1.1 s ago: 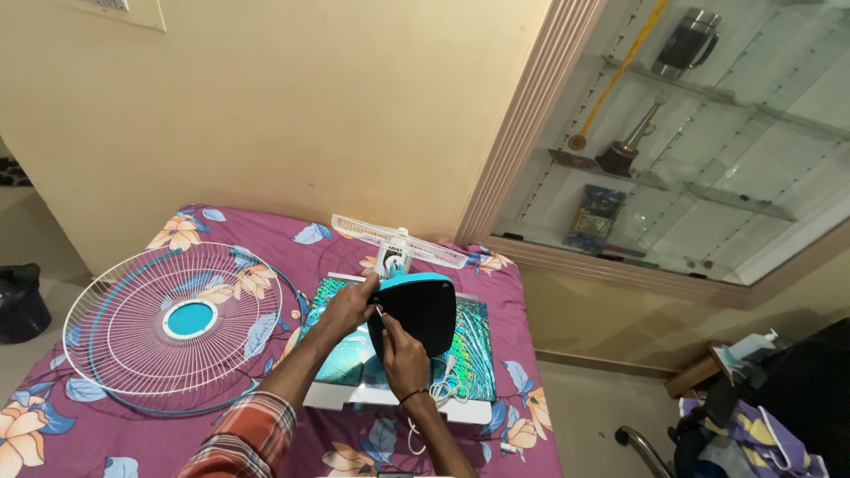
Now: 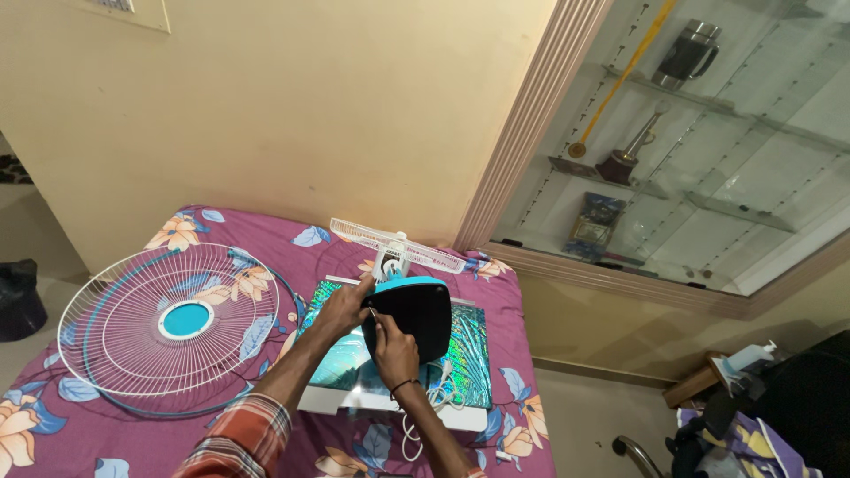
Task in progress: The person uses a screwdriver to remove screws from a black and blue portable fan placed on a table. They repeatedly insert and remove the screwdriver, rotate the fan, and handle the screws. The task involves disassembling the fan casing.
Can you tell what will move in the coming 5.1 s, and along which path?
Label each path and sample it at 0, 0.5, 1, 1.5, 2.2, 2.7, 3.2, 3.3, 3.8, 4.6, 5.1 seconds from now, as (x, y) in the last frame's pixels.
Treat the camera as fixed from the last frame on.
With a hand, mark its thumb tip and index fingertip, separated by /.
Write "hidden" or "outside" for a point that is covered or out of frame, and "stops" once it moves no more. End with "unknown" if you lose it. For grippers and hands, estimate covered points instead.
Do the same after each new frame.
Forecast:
right hand: (379, 324)/(377, 314) (385, 330)/(373, 328) (382, 335)/(384, 320) (381, 328)/(383, 315) (384, 329)/(385, 317) (383, 328)/(384, 319) (384, 323)/(371, 330) (386, 324)/(373, 330) (389, 325)/(377, 328) (393, 336)/(387, 313) (384, 324)/(385, 320)

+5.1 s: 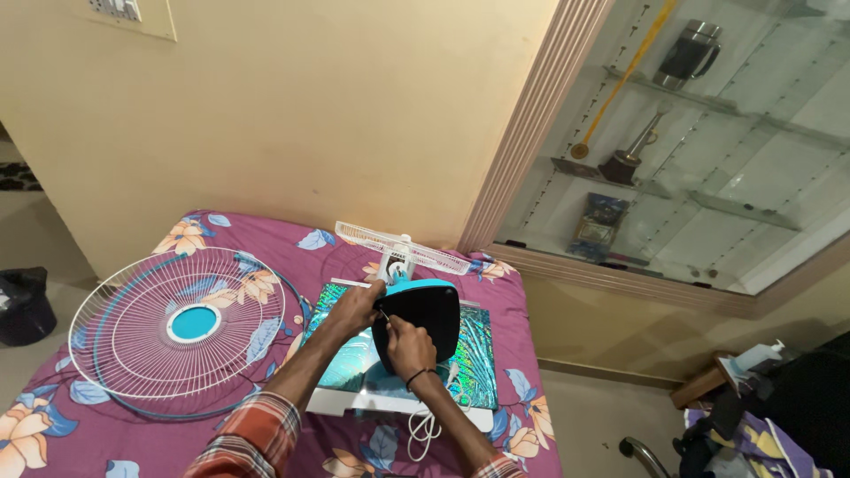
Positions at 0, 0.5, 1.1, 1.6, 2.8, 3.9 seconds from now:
yellow-handled screwdriver: (386, 319) (390, 326) (390, 323) (389, 318) (385, 332) (409, 328)
right hand: (389, 326)/(390, 322) (397, 323)/(383, 327) (393, 328)/(391, 325) (391, 331)/(394, 315) (393, 325)/(379, 329) (413, 341)/(417, 333)

